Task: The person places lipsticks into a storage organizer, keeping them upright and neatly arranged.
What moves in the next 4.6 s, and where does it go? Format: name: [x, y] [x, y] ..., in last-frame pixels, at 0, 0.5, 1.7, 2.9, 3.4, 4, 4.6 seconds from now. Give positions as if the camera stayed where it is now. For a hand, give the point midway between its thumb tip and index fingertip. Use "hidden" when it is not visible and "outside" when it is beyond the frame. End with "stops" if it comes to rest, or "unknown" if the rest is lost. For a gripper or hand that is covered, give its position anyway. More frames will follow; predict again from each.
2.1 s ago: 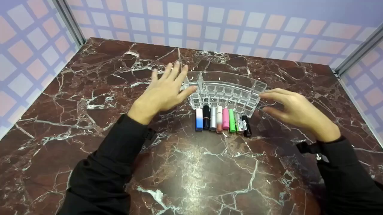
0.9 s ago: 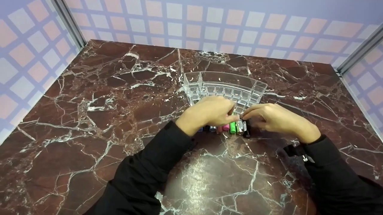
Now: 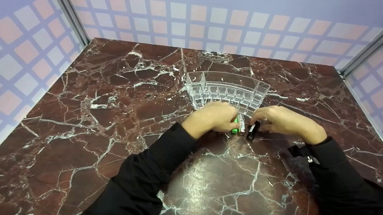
black lipstick with silver band: [253, 131] [252, 122] [242, 104] [245, 98] [247, 95] [254, 91] [261, 89]
left hand: [233, 123] [238, 124] [231, 106] [234, 100] [237, 97] [249, 94] [256, 93]
right hand: [253, 126] [254, 120] [250, 102] [253, 95] [255, 92] [261, 83] [264, 81]

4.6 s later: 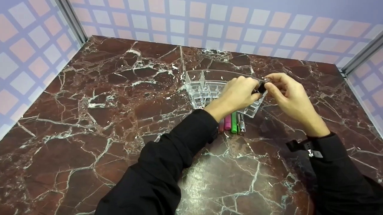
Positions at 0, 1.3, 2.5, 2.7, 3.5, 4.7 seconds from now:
left hand: [257, 92] [255, 94] [255, 93] [256, 93] [255, 85] [200, 100]
right hand: [264, 80] [262, 83] [260, 86] [260, 86] [262, 82] [203, 120]

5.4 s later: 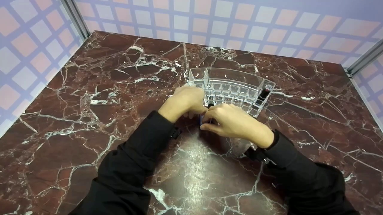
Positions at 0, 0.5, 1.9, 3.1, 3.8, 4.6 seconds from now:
blue and white gradient lipstick: [202, 119] [201, 120] [200, 119] [207, 95] [206, 81] [205, 78]
left hand: [197, 110] [198, 112] [202, 108] [203, 83] [206, 73] [205, 73]
right hand: [200, 124] [201, 125] [202, 122] [205, 101] [202, 86] [200, 82]

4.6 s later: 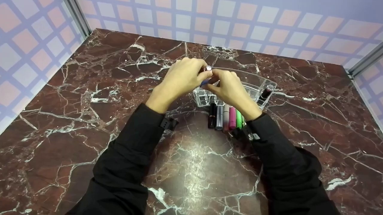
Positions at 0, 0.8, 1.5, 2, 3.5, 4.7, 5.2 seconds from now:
blue and white gradient lipstick: [207, 78] [207, 79] [206, 80] [204, 83] hidden [201, 82] [201, 82]
left hand: [207, 72] [206, 75] [204, 76] [203, 79] [203, 91] [200, 120] [202, 121]
right hand: [201, 82] [202, 84] [202, 84] [202, 85] [207, 89] [212, 104] [211, 105]

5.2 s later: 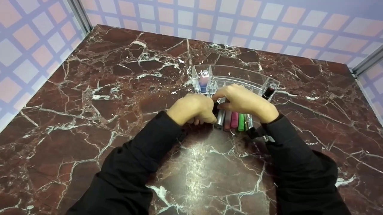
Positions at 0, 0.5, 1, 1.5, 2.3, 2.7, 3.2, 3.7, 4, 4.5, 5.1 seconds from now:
black lipstick with gold band: [215, 110] [214, 109] [214, 102] [213, 99] [213, 96] [214, 94] [216, 92] [218, 85] [219, 82] [220, 79] [220, 78]
left hand: [204, 119] [202, 118] [199, 111] [198, 109] [201, 108] [203, 105] [206, 103] [208, 95] [208, 92] [210, 86] [210, 82]
right hand: [213, 103] [213, 103] [212, 101] [212, 96] [214, 91] [215, 87] [215, 84] [217, 79] [218, 77] stops

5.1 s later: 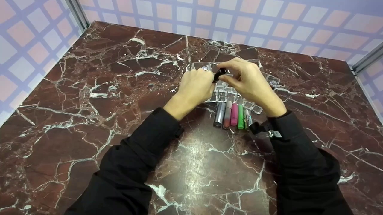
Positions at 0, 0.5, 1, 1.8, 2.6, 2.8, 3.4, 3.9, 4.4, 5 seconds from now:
black lipstick with gold band: [219, 75] [219, 75] [219, 73] [216, 75] [216, 73] [216, 73] [215, 71] [215, 70] [217, 68] [213, 64]
left hand: [209, 80] [210, 77] [210, 77] [210, 77] [209, 76] [210, 77] [209, 72] [210, 68] [214, 68] [223, 74]
right hand: [217, 72] [216, 72] [217, 69] [214, 71] [213, 70] [213, 70] [214, 68] [214, 67] [222, 68] [242, 78]

